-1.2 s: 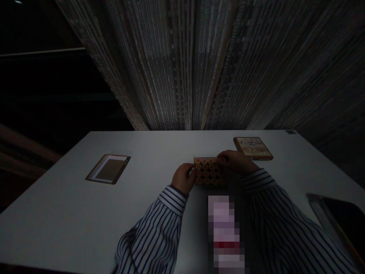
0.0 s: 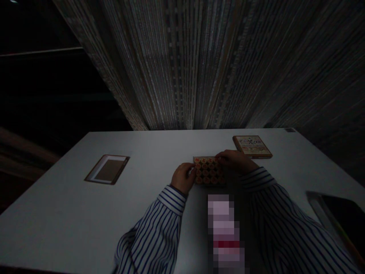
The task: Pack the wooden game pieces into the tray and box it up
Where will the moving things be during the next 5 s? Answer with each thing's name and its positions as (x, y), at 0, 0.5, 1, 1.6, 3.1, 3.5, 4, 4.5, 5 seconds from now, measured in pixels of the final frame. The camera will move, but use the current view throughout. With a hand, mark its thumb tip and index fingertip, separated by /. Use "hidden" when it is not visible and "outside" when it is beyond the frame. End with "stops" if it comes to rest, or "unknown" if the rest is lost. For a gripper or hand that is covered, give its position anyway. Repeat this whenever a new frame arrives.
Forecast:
left hand: (194, 169)/(196, 166) (195, 168)/(197, 164) (215, 173)/(216, 166) (198, 169)/(199, 161) (199, 171)/(199, 164) (216, 174)/(218, 164) stops
right hand: (219, 160)/(215, 158) (226, 161)/(222, 159) (228, 172)/(221, 168) stops

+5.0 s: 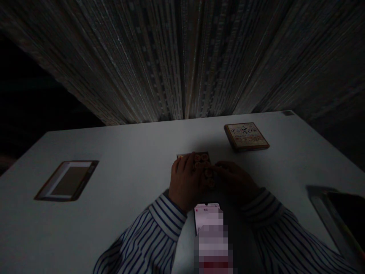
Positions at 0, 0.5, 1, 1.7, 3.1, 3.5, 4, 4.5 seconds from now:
left hand: (203, 176)/(205, 163) (203, 184)/(206, 173) (203, 185)/(207, 173) (203, 185)/(207, 174) (170, 176)/(172, 167) stops
right hand: (218, 174)/(208, 167) (220, 178)/(212, 173) (217, 179)/(211, 175) (218, 180)/(211, 175) (216, 171)/(210, 166) (189, 162)/(185, 156) (182, 160)/(178, 156) (184, 165)/(178, 158)

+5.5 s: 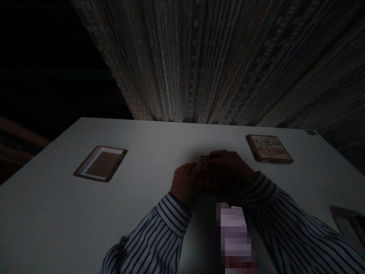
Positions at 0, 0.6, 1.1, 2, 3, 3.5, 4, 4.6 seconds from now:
square tray of wooden pieces: (218, 174) (218, 174) (220, 175) (218, 173) (212, 170) stops
left hand: (200, 177)/(203, 169) (200, 176)/(202, 168) (205, 192)/(205, 177) (202, 190)/(204, 175) (197, 186)/(196, 172) (193, 198)/(193, 185) (191, 197)/(192, 188) (186, 193)/(187, 191)
right hand: (208, 168)/(205, 162) (217, 168)/(213, 161) (245, 192)/(238, 177) (238, 192)/(228, 178) (233, 190)/(223, 176) (245, 193)/(237, 184) (245, 194)/(238, 189) (246, 194)/(241, 191)

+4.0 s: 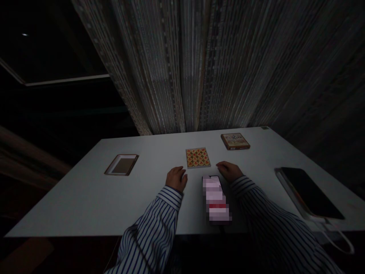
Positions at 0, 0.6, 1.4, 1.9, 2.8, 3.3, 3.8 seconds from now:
left hand: (185, 175)/(186, 171) (182, 172)/(182, 172) (157, 181)/(159, 185) (127, 182)/(131, 186) (103, 174)/(102, 171) (107, 175)/(106, 171) (107, 175)/(107, 170)
right hand: (219, 167)/(215, 167) (218, 166)/(216, 166) (184, 159)/(187, 165) (160, 161)/(162, 167) (138, 161)/(137, 160) (135, 159)/(136, 156) (136, 159)/(135, 158)

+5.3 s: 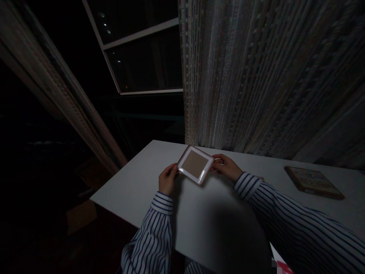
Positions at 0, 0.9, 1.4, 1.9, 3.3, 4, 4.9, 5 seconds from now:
printed square cardboard box lid: (195, 164) (236, 171) (252, 175) (258, 178) (260, 178) (262, 178) (256, 179) (256, 181)
left hand: (177, 166)/(177, 164) (215, 170)/(212, 167) (230, 171)/(226, 169) (234, 173)/(231, 171) (235, 176)/(231, 172) (235, 177)/(231, 173) (231, 174)/(228, 171) (231, 174)/(229, 171)
right hand: (210, 164)/(211, 159) (259, 172)/(256, 169) (279, 177)/(273, 175) (286, 184)/(281, 181) (288, 186)/(278, 179) (291, 190)/(283, 183) (285, 194)/(278, 182) (285, 195)/(278, 182)

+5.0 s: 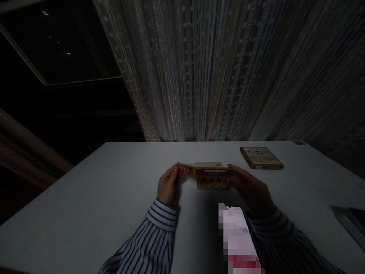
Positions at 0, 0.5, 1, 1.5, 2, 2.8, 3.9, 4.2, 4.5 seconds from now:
printed square cardboard box lid: (204, 170) (203, 173) (203, 175) (201, 173) (202, 173) (203, 174) (208, 162) stops
left hand: (178, 167)/(180, 164) (178, 167)/(183, 166) (181, 168)/(184, 166) (179, 169)/(182, 166) (180, 169)/(180, 166) (182, 169)/(182, 165) (201, 182)/(199, 173) (197, 177)/(191, 172) (197, 177)/(192, 170)
right hand: (230, 178)/(225, 166) (228, 180)/(221, 167) (229, 180)/(221, 169) (228, 178)/(223, 168) (229, 174)/(224, 170) (226, 178)/(223, 174) (229, 174)/(229, 168) (226, 177)/(227, 169) (226, 177)/(226, 168)

